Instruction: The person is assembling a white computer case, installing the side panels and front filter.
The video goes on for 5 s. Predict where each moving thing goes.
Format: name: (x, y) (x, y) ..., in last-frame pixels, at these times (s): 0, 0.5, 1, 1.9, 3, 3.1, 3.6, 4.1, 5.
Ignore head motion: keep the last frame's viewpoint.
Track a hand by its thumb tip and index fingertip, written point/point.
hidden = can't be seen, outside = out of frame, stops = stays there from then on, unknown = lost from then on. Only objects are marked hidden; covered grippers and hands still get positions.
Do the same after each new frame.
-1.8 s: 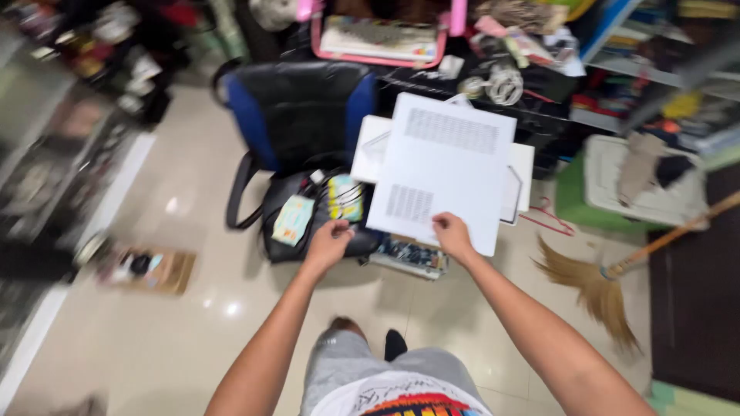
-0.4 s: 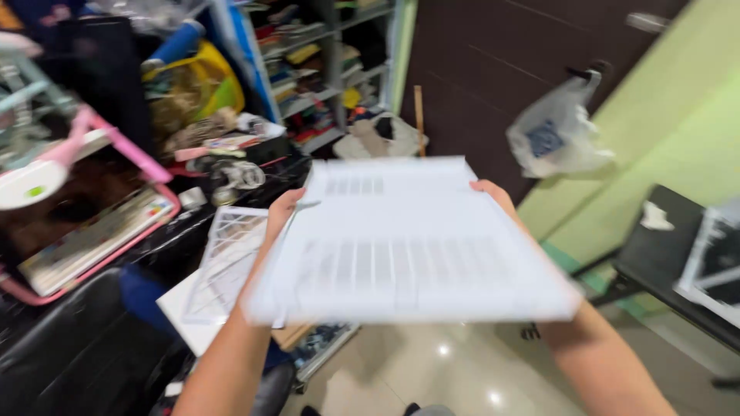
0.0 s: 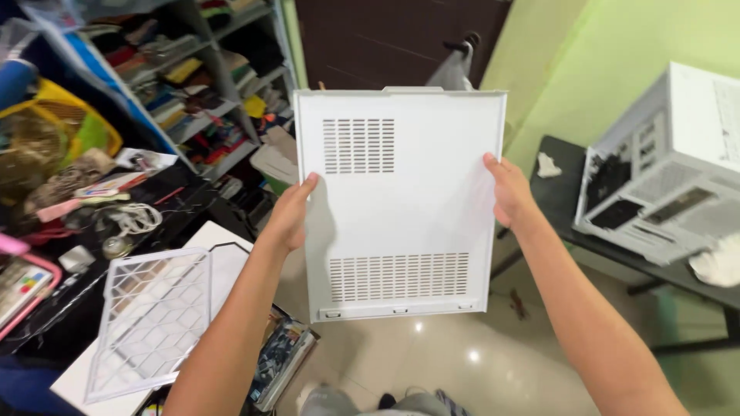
white vented side panel: (399, 202) (457, 183) (505, 107) (604, 84) (565, 50) (559, 42) (547, 17) (556, 54) (588, 118)
left hand: (313, 175)/(327, 179) (402, 136)/(418, 150) (449, 74)/(469, 88) (553, 63)/(567, 73) (518, 26)/(534, 44) (509, 18)/(528, 35) (519, 11)/(519, 15) (527, 84)/(547, 82) (551, 75)/(541, 77)
right hand: (487, 157)/(472, 155) (479, 161)/(510, 132) (459, 131)/(473, 96) (552, 130)/(573, 89) (501, 133)/(519, 100) (552, 125)/(581, 95) (644, 185)/(649, 194) (644, 119)/(632, 120) (627, 169)/(641, 162)

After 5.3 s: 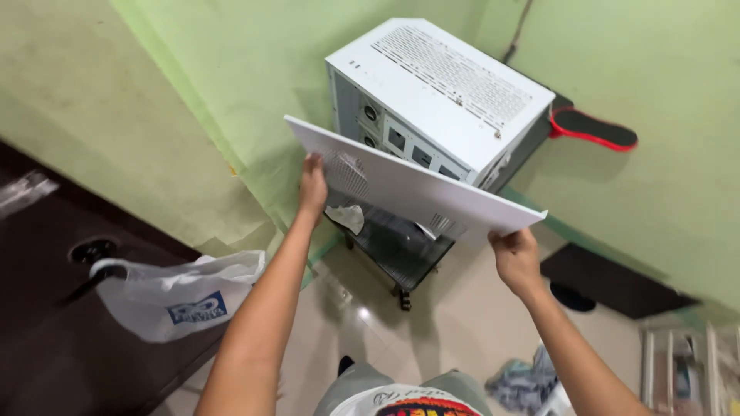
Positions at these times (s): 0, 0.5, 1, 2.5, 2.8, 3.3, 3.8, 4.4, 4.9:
white vented side panel: (405, 191) (419, 175) (412, 173) (394, 155) (390, 150) (392, 155) (379, 140) (401, 147) (415, 147)
small metal thumbscrew: (498, 135) (498, 135) (498, 135) (498, 135) (498, 135) (498, 135) (498, 135) (507, 159) (478, 191)
left hand: (313, 161)/(313, 154) (352, 123)/(355, 127) (355, 126)/(351, 133) (348, 115)/(331, 103) (342, 111)/(333, 111) (341, 114)/(336, 108) (365, 126)/(355, 108) (472, 187)/(466, 139) (481, 190)/(476, 144)
right hand: (490, 236)/(492, 228) (483, 224)/(495, 219) (467, 220)/(478, 212) (450, 200)/(466, 203) (443, 199)/(456, 202) (446, 201)/(457, 206) (507, 164)/(512, 163) (515, 162)/(510, 160) (496, 191)/(493, 184)

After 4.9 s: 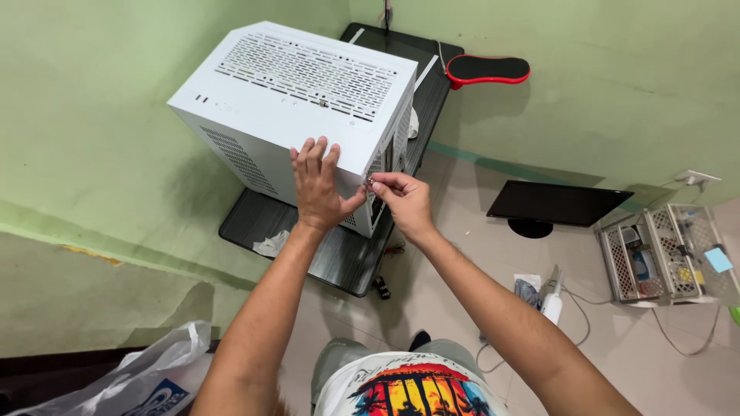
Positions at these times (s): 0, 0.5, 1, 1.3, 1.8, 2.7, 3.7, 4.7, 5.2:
right hand: (377, 183)/(373, 176) (373, 184)/(371, 175) (372, 184)/(370, 179) (372, 177)/(372, 186) (370, 182)/(371, 189) (374, 180)/(377, 189) (368, 183)/(371, 184) (373, 179)/(374, 193) (370, 180)/(375, 190)

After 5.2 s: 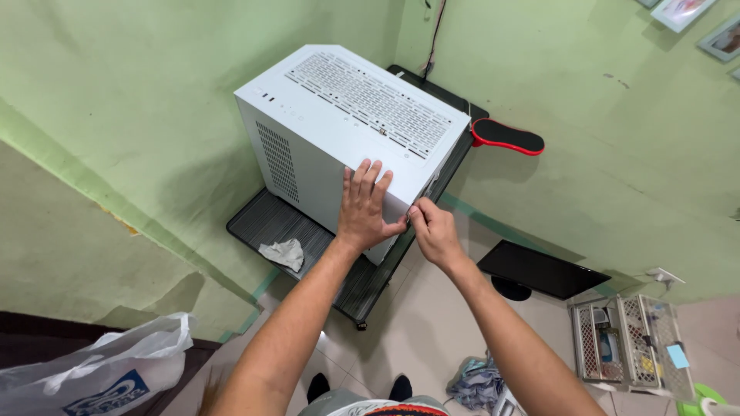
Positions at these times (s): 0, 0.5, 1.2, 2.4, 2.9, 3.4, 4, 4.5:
white vented side panel: (318, 179) (317, 180) (322, 181) (335, 173) stops
small metal thumbscrew: (383, 132) (383, 132) (444, 162) (383, 265) stops
left hand: (405, 214)/(390, 170) (401, 217)/(388, 170) (407, 224)/(392, 170) (406, 231)/(393, 170) stops
right hand: (412, 206)/(412, 215) (435, 169)/(439, 193) (443, 147)/(444, 150) (389, 259)/(387, 257) stops

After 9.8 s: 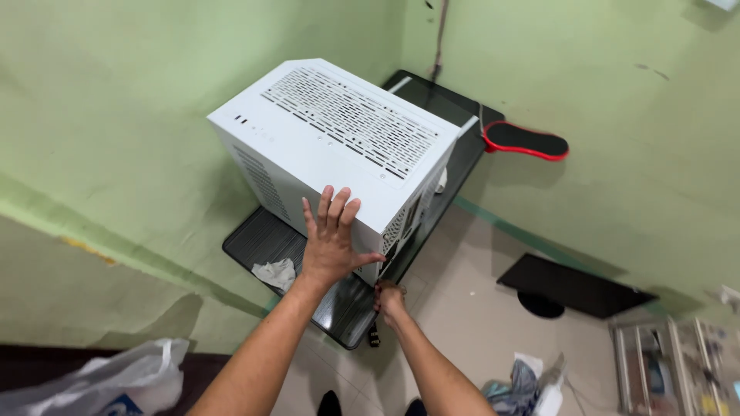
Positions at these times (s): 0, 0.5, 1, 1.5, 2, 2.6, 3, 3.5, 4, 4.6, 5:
white vented side panel: (291, 202) (291, 202) (284, 207) (309, 218) stops
left hand: (382, 260)/(356, 199) (384, 264)/(357, 202) (379, 265)/(350, 204) (381, 274)/(345, 209) outside outside outside outside unknown
right hand: (382, 280)/(377, 286) (379, 282)/(376, 290) (377, 279)/(377, 286) (384, 311)/(388, 314) (314, 384)/(304, 382) outside outside outside unknown

